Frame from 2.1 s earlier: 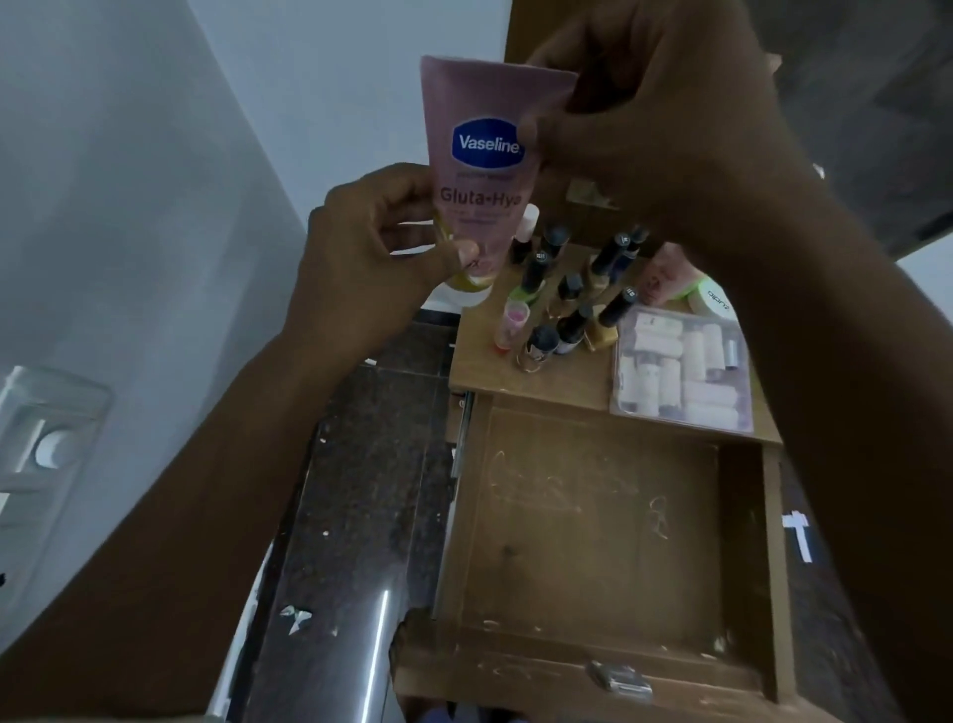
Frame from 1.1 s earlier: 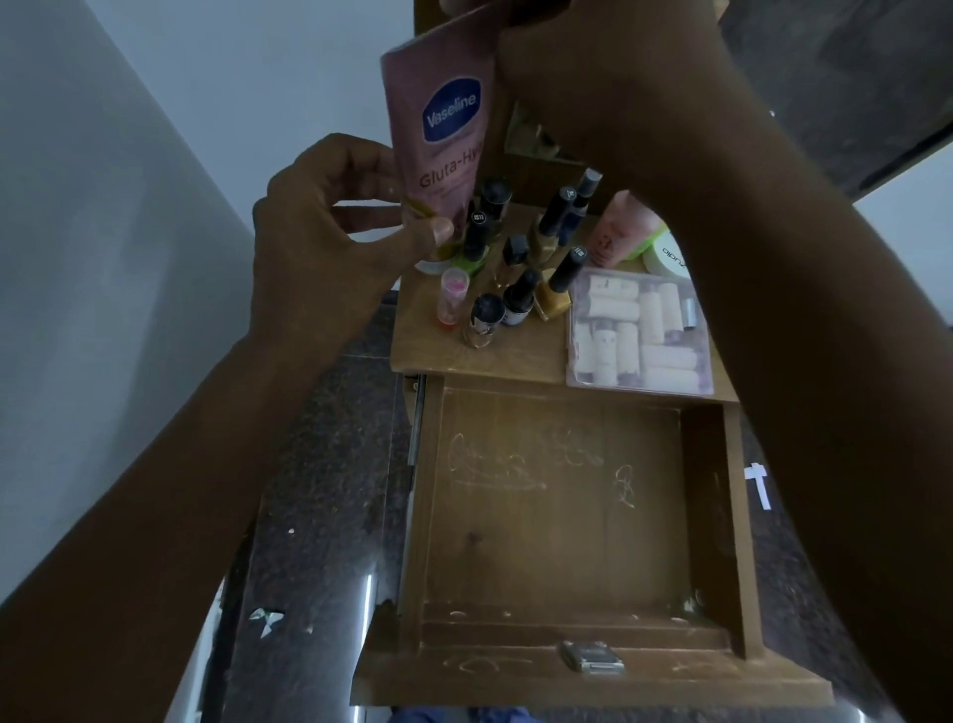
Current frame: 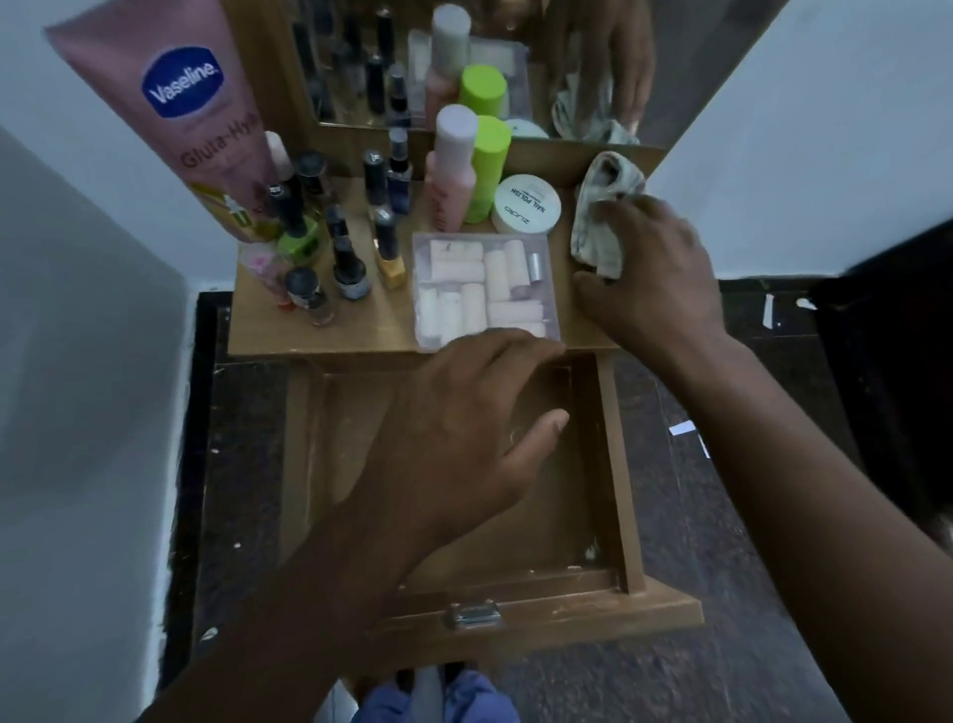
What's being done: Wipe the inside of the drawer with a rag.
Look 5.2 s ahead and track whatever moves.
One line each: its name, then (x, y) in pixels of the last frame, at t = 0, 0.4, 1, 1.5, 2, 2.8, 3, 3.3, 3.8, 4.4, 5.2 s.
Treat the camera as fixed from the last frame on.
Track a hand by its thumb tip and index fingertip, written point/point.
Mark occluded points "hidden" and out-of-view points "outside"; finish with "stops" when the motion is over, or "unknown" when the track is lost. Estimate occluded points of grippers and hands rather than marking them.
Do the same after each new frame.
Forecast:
green and white checked rag: (602, 209) (632, 214) (544, 461) (504, 447) (482, 396) (491, 408) (401, 415) (476, 451) (503, 436) (452, 394) (343, 456)
left hand: (563, 410)/(556, 344) (614, 557)/(611, 460) (536, 695)/(536, 589) (494, 674)/(495, 600) (474, 679)/(476, 605) (446, 688)/(461, 605) (438, 684)/(452, 605) (444, 682)/(460, 603) (446, 697)/(460, 611) (405, 670)/(402, 573) (376, 594)/(295, 459)
right hand: (583, 266)/(599, 206) (662, 246)/(655, 210) (584, 424)/(559, 415) (529, 436)/(516, 412) (480, 447)/(484, 416) (479, 448)/(478, 415) (409, 455)/(395, 430) (472, 489)/(464, 455) (505, 470)/(508, 433) (441, 445)/(450, 409) (338, 471)/(324, 431)

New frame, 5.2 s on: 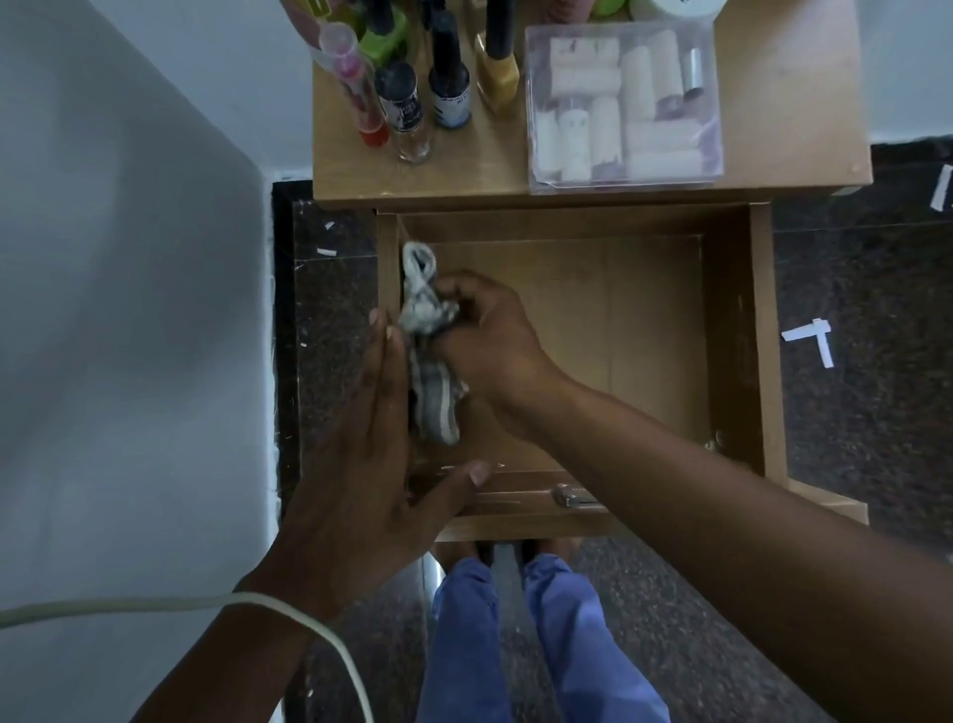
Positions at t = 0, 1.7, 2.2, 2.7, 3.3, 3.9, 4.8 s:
green and white checked rag: (429, 343) (432, 421) (419, 479) (438, 484) (446, 483) (591, 467) (690, 324)
right hand: (432, 347)/(415, 304) (453, 431)/(426, 413) (446, 480)/(433, 481) (473, 476)/(445, 492) (471, 467)/(444, 478) (627, 456)/(565, 462) (718, 351)/(682, 322)

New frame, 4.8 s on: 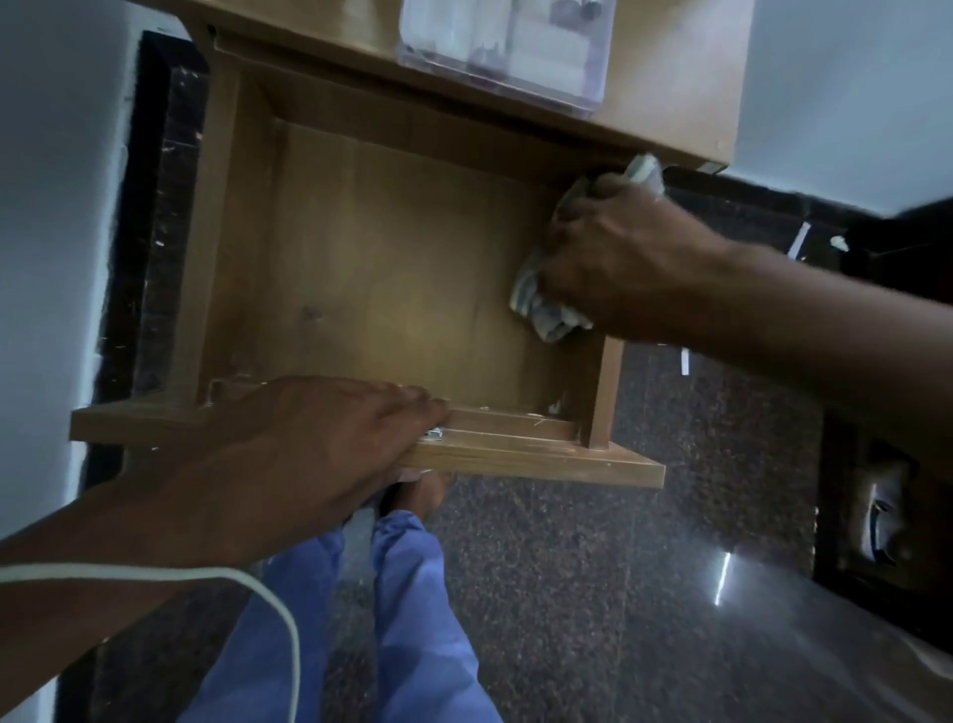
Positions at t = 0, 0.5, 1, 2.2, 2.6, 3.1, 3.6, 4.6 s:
green and white checked rag: (557, 276) (551, 312) (545, 346) (575, 195) (483, 201) (481, 219) (453, 208) (526, 189)
left hand: (402, 465)/(440, 407) (406, 465)/(433, 417) (401, 468)/(435, 416) (395, 468)/(423, 417) (396, 327)/(373, 267) (375, 341)/(361, 250) (381, 331)/(358, 272) (387, 347)/(351, 296)

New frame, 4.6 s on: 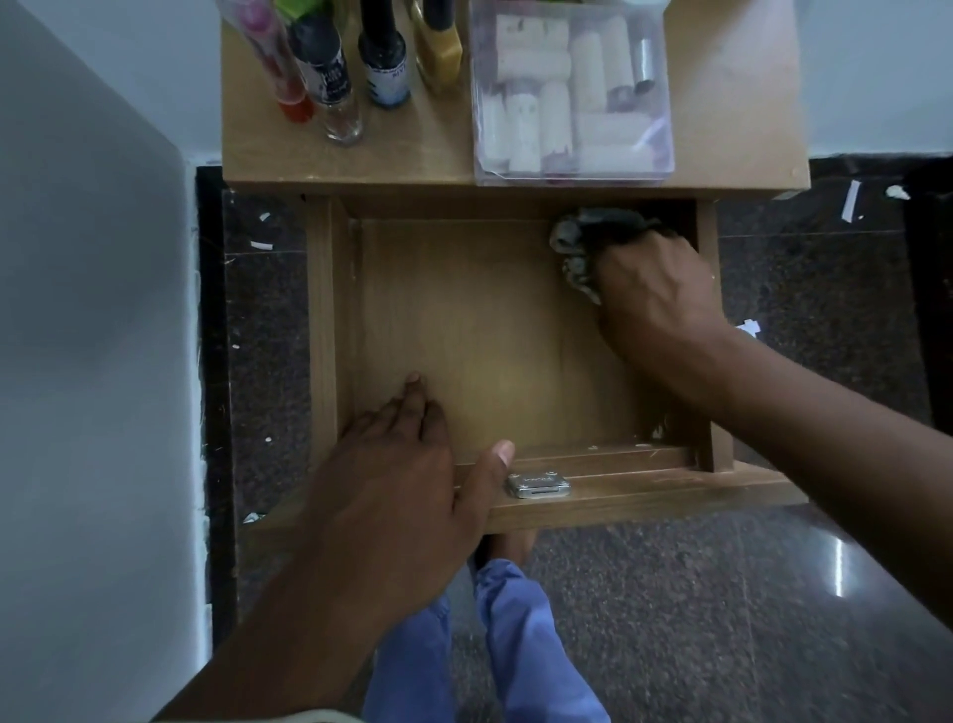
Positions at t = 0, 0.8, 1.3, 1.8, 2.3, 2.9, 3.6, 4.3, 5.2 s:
green and white checked rag: (587, 246) (579, 361) (442, 351) (519, 241) (409, 316) (394, 240) (497, 252) (486, 274) (422, 396)
left hand: (508, 443)/(446, 387) (484, 433)/(431, 397) (463, 430)/(424, 380) (471, 415)/(432, 397) (456, 419)/(432, 441) (462, 423)/(428, 424) (458, 411)/(448, 388) (422, 342)/(435, 304) (417, 339)/(422, 301)
right hand: (630, 288)/(624, 266) (590, 395)/(591, 321) (459, 393)/(450, 351) (547, 271)/(538, 238) (463, 364)/(410, 348) (408, 259)/(356, 210) (497, 266)/(486, 219) (511, 335)/(464, 300) (390, 445)/(370, 434)

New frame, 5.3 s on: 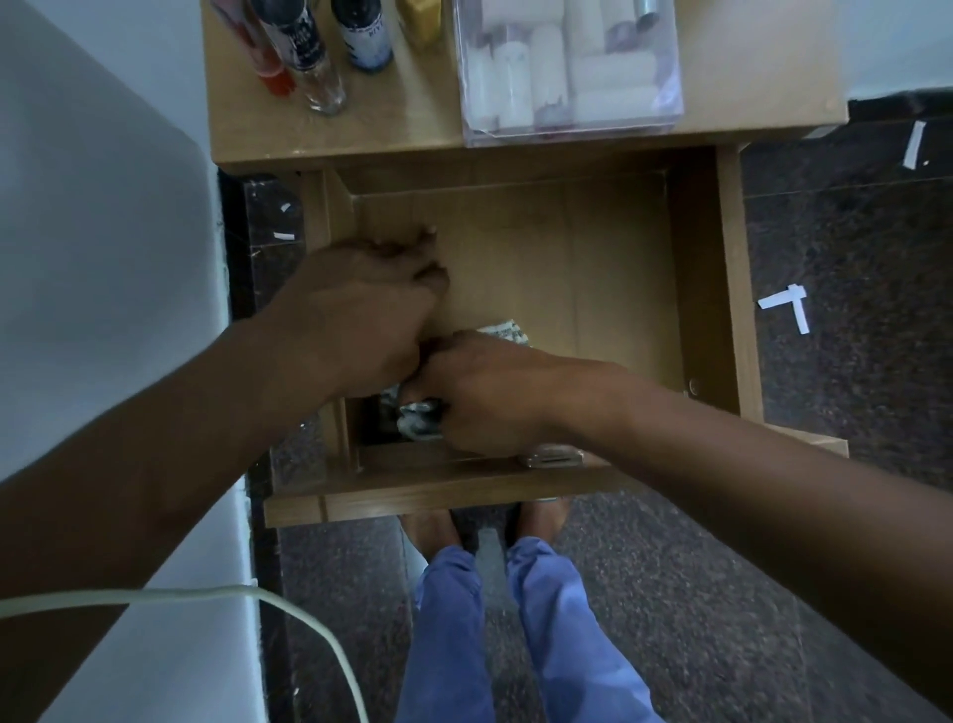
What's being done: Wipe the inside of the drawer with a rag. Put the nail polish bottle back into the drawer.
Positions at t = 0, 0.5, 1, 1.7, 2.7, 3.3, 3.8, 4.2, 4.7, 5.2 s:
green and white checked rag: (439, 380) (545, 264) (520, 227) outside outside stops
yellow nail polish bottle: (421, 19) (421, 19) (421, 19) (421, 19) (421, 19) (421, 19) outside outside outside (486, 229)
dark blue nail polish bottle with white label: (363, 31) (363, 31) (363, 31) (363, 31) (363, 31) (363, 31) (363, 31) outside (378, 121) (399, 248)
left hand: (424, 335)/(435, 280) (471, 368)/(465, 224) (470, 372)/(464, 228) (644, 509)/(601, 445) (642, 475)/(608, 383) (351, 88)/(329, 61) outside outside unknown
right hand: (425, 415)/(404, 408) (556, 318)/(534, 259) (548, 283)/(512, 229) outside (691, 146)/(684, 90) outside outside outside outside (471, 248)/(477, 251)

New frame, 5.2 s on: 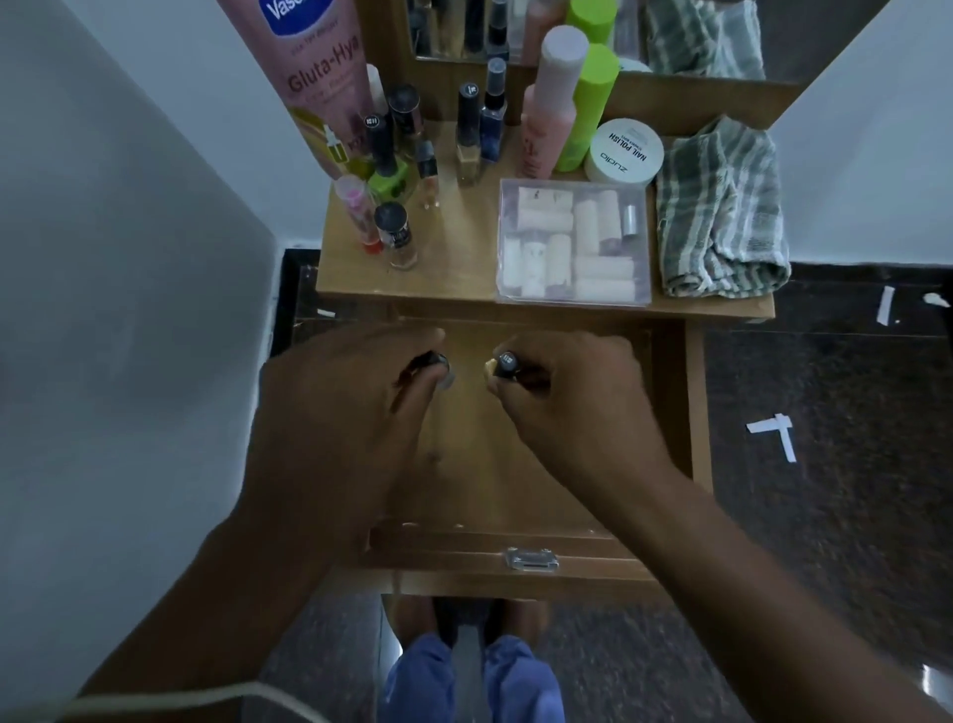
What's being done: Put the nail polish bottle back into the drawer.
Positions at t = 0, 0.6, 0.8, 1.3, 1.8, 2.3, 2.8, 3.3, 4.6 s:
yellow nail polish bottle: (502, 367) (449, 337) (450, 335) (436, 343) (436, 343) (436, 343) hidden hidden hidden
dark blue nail polish bottle with white label: (436, 368) (423, 335) (424, 332) (418, 323) (400, 326) (400, 326) hidden hidden hidden
clear nail polish bottle with wide black cap: (396, 234) (396, 234) (396, 234) (396, 234) (396, 234) (404, 229) (506, 353) (517, 339) (482, 330)
slim pink and red cosmetic bottle: (359, 213) (359, 213) (359, 213) (359, 213) (359, 213) (368, 204) (454, 357) (490, 342) (454, 345)
left hand: (442, 353)/(435, 318) (424, 320)/(420, 317) (416, 323)/(409, 332) (419, 331)/(405, 311) (345, 193)/(288, 138) (364, 196)/(353, 158) (455, 364)/(448, 332) (489, 337)/(490, 320) (456, 347)/(449, 325)
right hand: (489, 375)/(494, 377) (448, 337)/(449, 339) (447, 335)/(448, 335) (457, 350)/(464, 336) (390, 253)/(415, 200) (392, 234)/(412, 224) (493, 368)/(504, 336) (509, 340)/(509, 332) (504, 370)/(503, 358)

